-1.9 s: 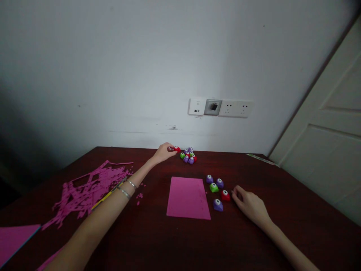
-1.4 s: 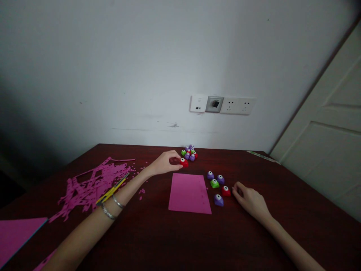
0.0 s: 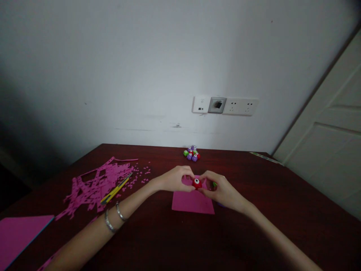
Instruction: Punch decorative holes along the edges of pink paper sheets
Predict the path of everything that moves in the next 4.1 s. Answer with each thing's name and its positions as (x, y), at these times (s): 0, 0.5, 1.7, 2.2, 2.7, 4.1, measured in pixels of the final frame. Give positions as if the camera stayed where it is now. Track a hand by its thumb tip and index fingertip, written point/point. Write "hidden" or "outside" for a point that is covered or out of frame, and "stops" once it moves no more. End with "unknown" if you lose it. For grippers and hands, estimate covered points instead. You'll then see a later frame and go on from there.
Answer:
red craft punch: (197, 184) (209, 197) (216, 200) (214, 200) (214, 200) (211, 203)
pink paper sheet with punched holes: (193, 196) (193, 196) (193, 193) (190, 188) stops
left hand: (195, 190)/(196, 184) (191, 188)/(193, 180) (182, 185)/(181, 175) (182, 174)/(179, 177) stops
right hand: (201, 189)/(198, 183) (212, 201)/(210, 197) (218, 203)/(217, 202) (218, 204)/(215, 202) (216, 205)/(213, 200) (214, 207)/(211, 203)

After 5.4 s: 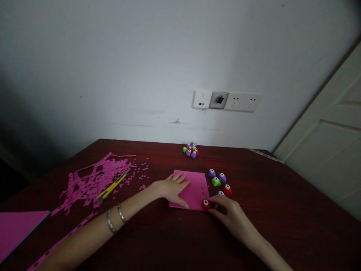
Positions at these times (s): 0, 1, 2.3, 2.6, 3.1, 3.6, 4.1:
right hand: (210, 208)/(206, 204) (210, 209)/(206, 204) (209, 210)/(205, 202) (208, 210)/(205, 205) (202, 199)/(216, 208) (202, 205)/(216, 211) (202, 206)/(215, 212)

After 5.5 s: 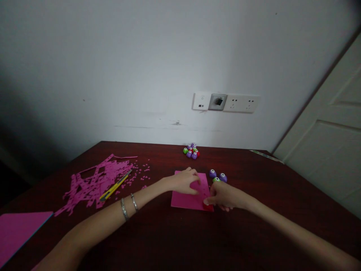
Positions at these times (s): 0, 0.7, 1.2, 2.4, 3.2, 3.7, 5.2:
red craft punch: (208, 206) (207, 204) (209, 203) (211, 189) (210, 192) (221, 184) (235, 198)
pink paper sheet with punched holes: (191, 195) (191, 195) (191, 195) (193, 172) (192, 169) (190, 170) (192, 188)
left hand: (199, 195)/(201, 186) (192, 208)/(196, 186) (191, 208)/(196, 186) (184, 174)/(182, 177) (182, 172)/(179, 172) (181, 172)/(179, 174) (179, 192)/(180, 173)
right hand: (205, 200)/(216, 207) (211, 208)/(205, 202) (212, 206)/(209, 204) (212, 193)/(210, 189) (214, 196)/(210, 191) (223, 187)/(221, 184) (240, 179)/(242, 188)

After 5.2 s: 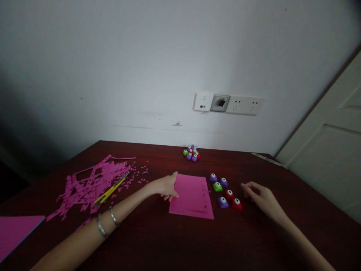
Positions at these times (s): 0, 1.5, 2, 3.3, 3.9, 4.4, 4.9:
green craft punch: (186, 153) (185, 153) (185, 153) (177, 162) (184, 179) (189, 182) (208, 208)
left hand: (178, 197)/(179, 177) (187, 154)/(183, 152) (186, 154)/(183, 154) (177, 165)/(179, 162) (182, 181)/(186, 177) (185, 183)/(188, 177) (180, 187)/(180, 172)
right hand: (242, 186)/(245, 195) (235, 195)/(237, 200) (235, 194)/(238, 200) (222, 182)/(219, 182) (188, 182)/(187, 175) (191, 185)/(191, 181) (207, 211)/(209, 211)

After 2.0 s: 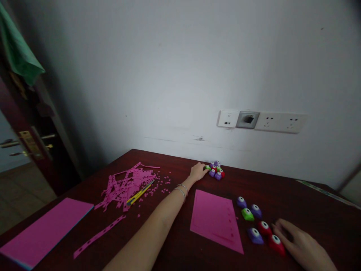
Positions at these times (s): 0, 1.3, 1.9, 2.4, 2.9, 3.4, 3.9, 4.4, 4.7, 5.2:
green craft punch: (208, 168) (201, 176) (208, 194) (213, 198) (236, 233) (235, 231) (236, 230) (239, 230) (239, 231) (245, 230)
pink paper sheet with punched holes: (214, 215) (214, 215) (214, 215) (214, 215) (214, 215) (215, 212) (214, 214) (215, 214) (215, 214) (212, 203)
left hand: (209, 170)/(206, 169) (201, 179)/(203, 177) (206, 195)/(210, 193) (209, 199)/(212, 193) (203, 204)/(202, 187) (203, 207)/(203, 191) (204, 197)/(202, 193) (203, 206)/(200, 193) (203, 204)/(201, 194) (201, 189)/(198, 190)
right hand: (273, 228)/(278, 237) (253, 207)/(250, 207) (212, 199)/(211, 190) (215, 203)/(216, 198) (235, 237)/(237, 238) (235, 238)/(236, 237) (237, 238)/(236, 235) (239, 236)/(239, 232) (238, 239)/(239, 235) (245, 236)/(245, 232)

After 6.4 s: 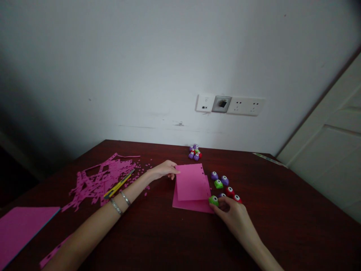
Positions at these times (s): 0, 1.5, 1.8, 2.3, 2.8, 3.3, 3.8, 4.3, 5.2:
green craft punch: (214, 201) (209, 204) (209, 204) (205, 205) stops
pink paper sheet with punched holes: (192, 182) (194, 190) stops
left hand: (181, 174)/(179, 174) (194, 192)/(191, 174) (194, 199)/(193, 179) unknown
right hand: (213, 203)/(215, 206) (212, 210)/(212, 209) (211, 210)/(211, 209) (209, 211)/(207, 210) (208, 211)/(207, 211) (208, 211)/(206, 208) (208, 210)/(207, 208) (208, 200)/(212, 204) unknown

